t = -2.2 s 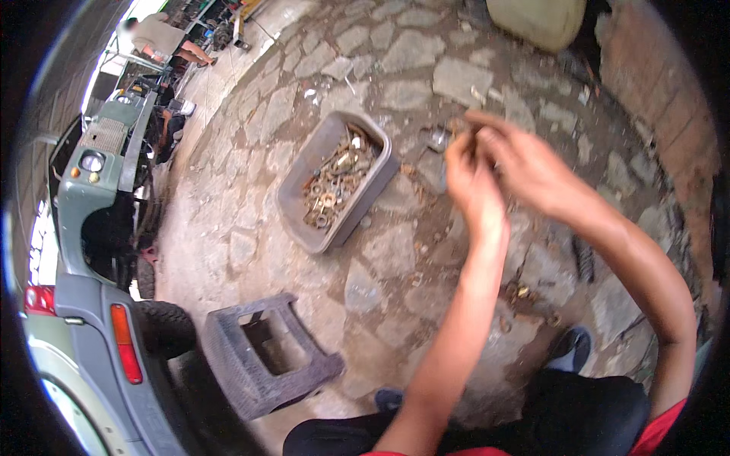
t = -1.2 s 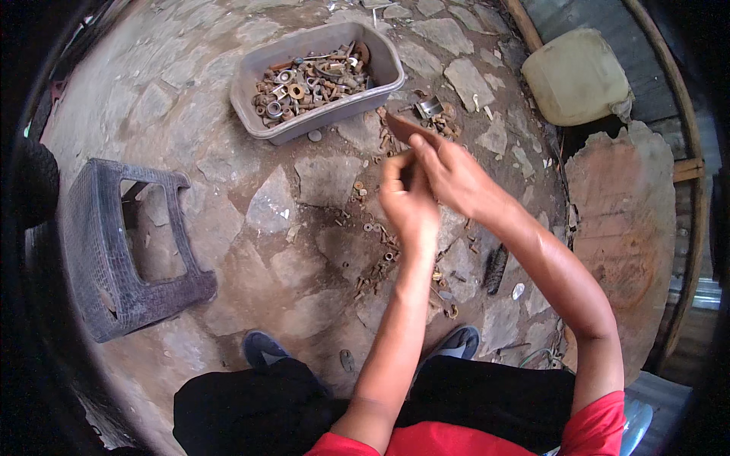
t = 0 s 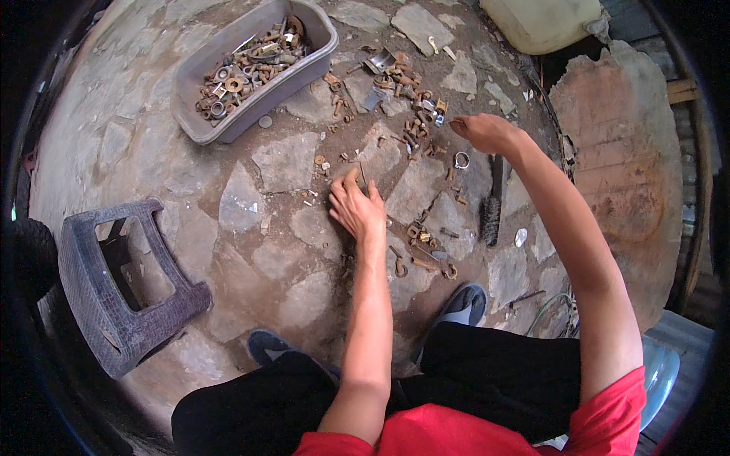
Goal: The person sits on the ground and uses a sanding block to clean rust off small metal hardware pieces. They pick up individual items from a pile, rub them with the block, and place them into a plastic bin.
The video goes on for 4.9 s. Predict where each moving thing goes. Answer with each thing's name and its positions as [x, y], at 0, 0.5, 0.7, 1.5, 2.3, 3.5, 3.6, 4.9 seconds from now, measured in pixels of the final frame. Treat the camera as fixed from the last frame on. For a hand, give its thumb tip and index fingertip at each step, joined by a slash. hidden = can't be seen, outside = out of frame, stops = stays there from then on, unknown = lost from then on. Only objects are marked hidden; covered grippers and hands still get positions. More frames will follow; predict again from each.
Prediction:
brown sandpaper piece: [459, 127] [449, 126] [449, 129] [388, 136] [409, 145] [381, 150] [370, 143] [376, 132]
thin rusty nail: [363, 173] [363, 173] [363, 173] [378, 136] [389, 133] [370, 149] [358, 145] [368, 141]
left hand: [368, 182]/[354, 171] [352, 168]/[348, 160] [350, 165]/[345, 158] [364, 141]/[363, 135] [385, 139]/[380, 135] [365, 152]/[361, 149] [354, 151]/[350, 147] [369, 144]/[365, 144]
right hand: [457, 128]/[463, 129] [447, 129]/[453, 129] [448, 133]/[453, 133] [383, 106]/[368, 129] [402, 133]/[398, 126] [382, 150]/[380, 142] [373, 145]/[371, 137] [382, 137]/[379, 131]

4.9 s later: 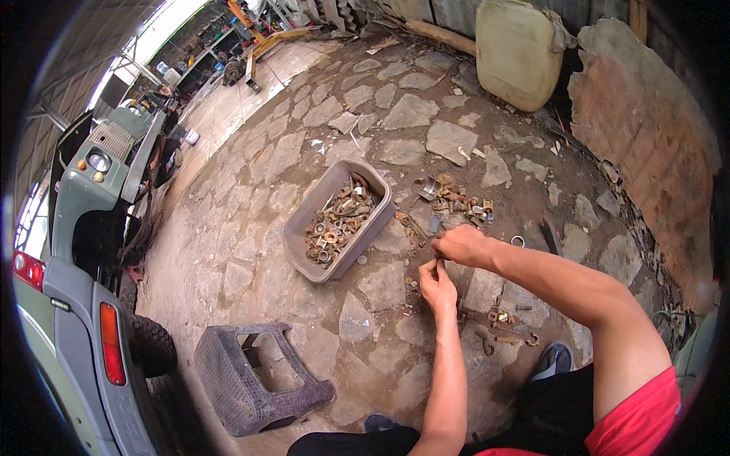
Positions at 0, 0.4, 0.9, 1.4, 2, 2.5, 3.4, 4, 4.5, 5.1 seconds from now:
brown sandpaper piece: [440, 250] [449, 254] [440, 255] [427, 266] [446, 265] [461, 259] [455, 267] [493, 214] [457, 214] [459, 222]
thin rusty nail: [438, 258] [440, 252] [432, 254] [417, 261] [439, 265] [454, 259] [450, 271] hidden hidden hidden
left hand: [439, 260]/[437, 260] [441, 261]/[437, 258] [432, 262]/[428, 261] [413, 263]/[412, 262] [437, 269]/[437, 266] [449, 267]/[445, 261] [445, 268]/[448, 266] [393, 213]/[381, 200] [491, 304]/[493, 291] [488, 278]/[486, 274]
right hand: [445, 252]/[443, 248] [448, 257]/[450, 249] [444, 257]/[445, 250] [435, 266]/[438, 264] [455, 271]/[457, 267] [459, 267]/[467, 260] [460, 267]/[454, 262] [500, 219]/[504, 217] [466, 223]/[448, 201] [476, 231]/[449, 210]

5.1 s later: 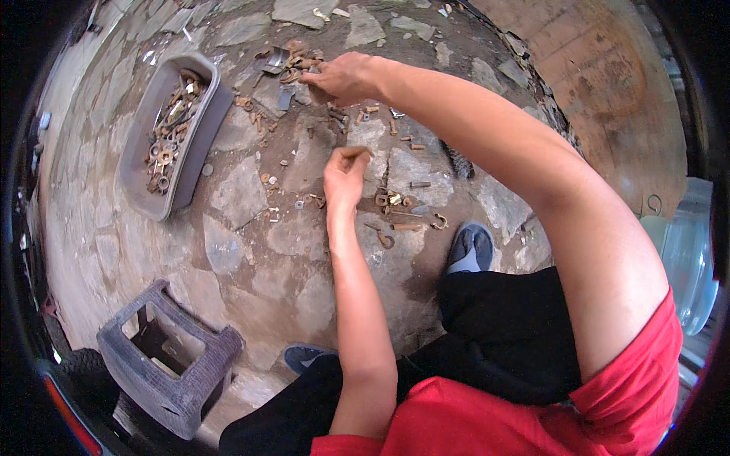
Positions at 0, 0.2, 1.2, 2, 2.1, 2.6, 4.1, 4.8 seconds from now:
brown sandpaper piece: [318, 91] [329, 94] [290, 155] [283, 152] [281, 152] [263, 142] hidden hidden
round-headed metal piece: [370, 154] [321, 128] [291, 161] hidden hidden hidden [304, 118] [324, 116]
left hand: [368, 155]/[364, 149] [325, 136]/[319, 129] [287, 156]/[286, 149] [293, 145]/[296, 139] [288, 145]/[292, 140] [267, 145]/[273, 137] [319, 145]/[266, 116] [315, 136]/[283, 101]
right hand: [342, 98]/[303, 79] [344, 107]/[308, 88] [284, 161]/[281, 155] [283, 152]/[282, 146] [278, 153]/[280, 148] [258, 153]/[266, 155] [358, 100]/[361, 100] [369, 105]/[368, 102]

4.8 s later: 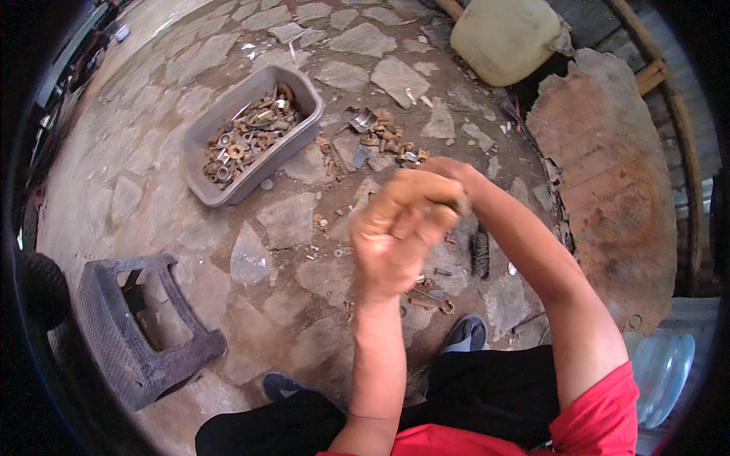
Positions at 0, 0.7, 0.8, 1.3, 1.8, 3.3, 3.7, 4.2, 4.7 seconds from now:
brown sandpaper piece: hidden [329, 199] [326, 200] [330, 206] [398, 124] [434, 189] [413, 185] [390, 193] [396, 189]
round-headed metal piece: [461, 205] hidden hidden hidden [242, 90] hidden hidden hidden hidden
small rusty nut: hidden hidden hidden hidden hidden hidden [348, 232] [363, 224] [387, 238]
left hand: [450, 214]/[438, 183] [334, 198]/[329, 190] [334, 199]/[332, 191] [334, 199]/[334, 195] [264, 91]/[250, 89] [345, 251]/[349, 243] [344, 240]/[347, 233] [359, 237]/[359, 225] [385, 248]/[390, 229]
right hand: [426, 192]/[425, 189] [329, 203]/[326, 198] [327, 201]/[330, 201] [338, 212]/[343, 215] [410, 136]/[410, 136] [433, 188]/[438, 185] [412, 185]/[421, 181] [393, 195]/[400, 194] [397, 192]/[407, 191]

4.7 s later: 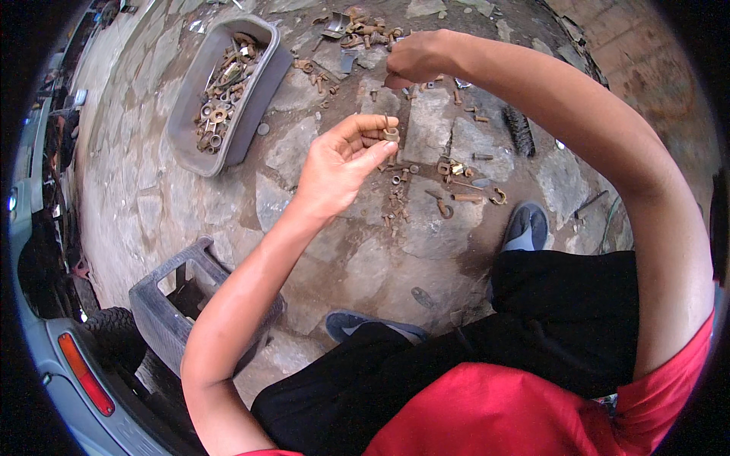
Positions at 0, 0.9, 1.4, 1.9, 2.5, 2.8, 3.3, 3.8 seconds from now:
brown sandpaper piece: [396, 80] [346, 117] [354, 113] [356, 114] [366, 117] [368, 116] [360, 120] [407, 87]
small rusty nut: [391, 133] [337, 133] [339, 129] [340, 128] [345, 125] [340, 131] [339, 138] hidden
thin metal pin: [387, 121] [341, 124] [344, 123] [344, 119] [352, 119] [350, 123] [347, 126] [386, 85]
left hand: [392, 145]/[392, 122] [339, 139]/[338, 133] [342, 132]/[339, 126] [341, 135]/[341, 122] [344, 133]/[344, 124] [339, 133]/[343, 128] [335, 141]/[341, 148] [202, 103]/[187, 93]
right hand: [398, 82]/[410, 78] [341, 116]/[334, 122] [354, 118]/[351, 117] [353, 116]/[340, 110] [353, 121]/[351, 109] [356, 122]/[354, 111] [350, 118]/[346, 112] [411, 85]/[422, 80]

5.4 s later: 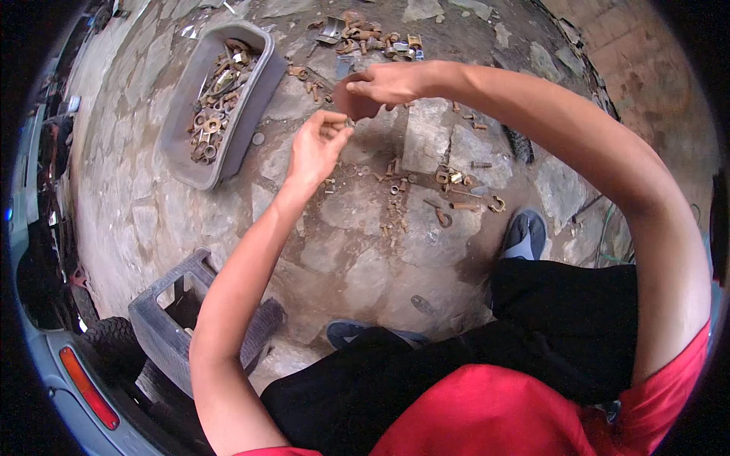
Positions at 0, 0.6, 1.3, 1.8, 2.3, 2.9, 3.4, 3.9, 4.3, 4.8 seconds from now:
brown sandpaper piece: [356, 99] [282, 27] [478, 52] [463, 55] [384, 71] [384, 79] [380, 82] [372, 85] [366, 101] [367, 99]
small grey metal nut: [349, 123] [273, 13] hidden hidden hidden hidden hidden hidden hidden hidden
short dark bolt: [480, 165] [480, 165] [480, 165] [482, 162] [372, 73] [370, 78] [363, 78] [366, 86] hidden hidden
left hand: [351, 133]/[343, 121] [277, 13]/[276, 12] [449, 126]/[445, 109] [470, 169]/[472, 158] [378, 78]/[368, 72] [362, 83]/[362, 82] [367, 83]/[360, 81] [359, 90]/[356, 88] [346, 91]/[349, 98] [352, 91]/[354, 102]
right hand: [348, 91]/[358, 97] [266, 20]/[284, 38] [483, 50]/[478, 47] [467, 56]/[467, 52] [383, 73]/[385, 73] [381, 86]/[377, 79] [379, 91]/[380, 79] [375, 101]/[374, 92] [371, 102]/[370, 97] [381, 106]/[378, 97]

